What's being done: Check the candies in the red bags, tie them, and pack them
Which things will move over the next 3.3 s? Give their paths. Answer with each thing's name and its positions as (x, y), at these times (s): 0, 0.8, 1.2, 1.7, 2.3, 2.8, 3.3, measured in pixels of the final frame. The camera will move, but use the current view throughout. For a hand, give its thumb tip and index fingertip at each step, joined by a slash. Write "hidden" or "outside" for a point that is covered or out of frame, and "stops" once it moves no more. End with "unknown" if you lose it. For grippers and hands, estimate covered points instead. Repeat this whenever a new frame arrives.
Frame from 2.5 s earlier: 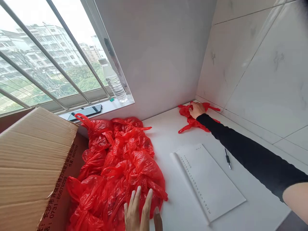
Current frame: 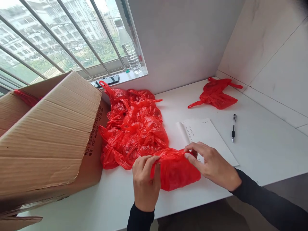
red plastic candy bag: (175, 169) (170, 164) (168, 169) (169, 172) (173, 177) (180, 178) (182, 179)
left hand: (157, 163)/(160, 158) (142, 163)/(142, 160) (151, 176)/(149, 168) (149, 175)/(143, 167) (158, 185)/(152, 171) (155, 179)/(158, 172) (172, 203)/(170, 185)
right hand: (188, 154)/(187, 157) (199, 147)/(199, 142) (179, 176)/(166, 168) (180, 169)/(185, 177) (188, 171)/(177, 170) (195, 171)/(189, 175) (199, 182)/(189, 185)

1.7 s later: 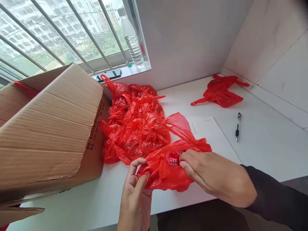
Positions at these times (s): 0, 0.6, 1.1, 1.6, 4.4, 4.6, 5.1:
red plastic candy bag: (171, 168) (175, 173) (182, 175) (184, 176) (170, 172) (171, 173) (167, 176)
left hand: (151, 171)/(145, 163) (160, 181)/(153, 167) (157, 175)/(160, 169) (174, 199)/(172, 182) (153, 151)/(157, 159) (139, 157)/(143, 152) (130, 156)/(143, 149)
right hand: (183, 166)/(187, 174) (189, 168)/(178, 166) (197, 168)/(190, 172) (201, 180)/(191, 182) (180, 149)/(173, 146) (193, 140)/(185, 137) (199, 132)/(202, 150)

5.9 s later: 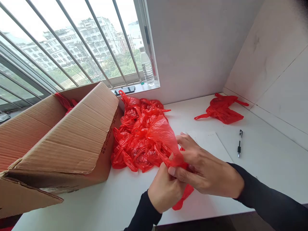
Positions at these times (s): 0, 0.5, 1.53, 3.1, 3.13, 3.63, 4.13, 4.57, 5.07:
red plastic candy bag: (179, 180) (177, 178) (176, 183) (173, 177) (175, 179) (152, 123) (143, 101) (140, 103) (140, 103)
red plastic candy bag: (225, 115) (225, 115) (225, 115) (225, 115) (225, 115) (225, 115) (225, 115) (215, 109) (203, 130)
left hand: (194, 172)/(195, 171) (177, 152)/(178, 156) (172, 159)/(174, 158) (167, 180)/(158, 162) (168, 182)/(162, 164) (140, 116)/(138, 118) (145, 104)/(143, 99) (146, 103)/(144, 99) (172, 132)/(175, 127)
right hand: (175, 169)/(174, 170) (180, 163)/(178, 164) (174, 157)/(172, 158) (191, 155)/(191, 164) (192, 156)/(191, 164) (212, 148)/(206, 144) unknown

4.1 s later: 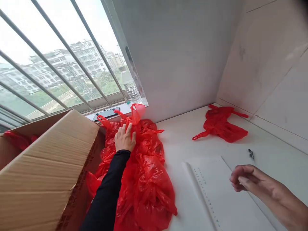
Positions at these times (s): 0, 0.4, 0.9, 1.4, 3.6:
red plastic candy bag: (226, 131) (217, 127) (212, 167) outside outside
left hand: (133, 133)/(130, 126) (134, 133)/(131, 128) (173, 194)/(176, 179) outside unknown

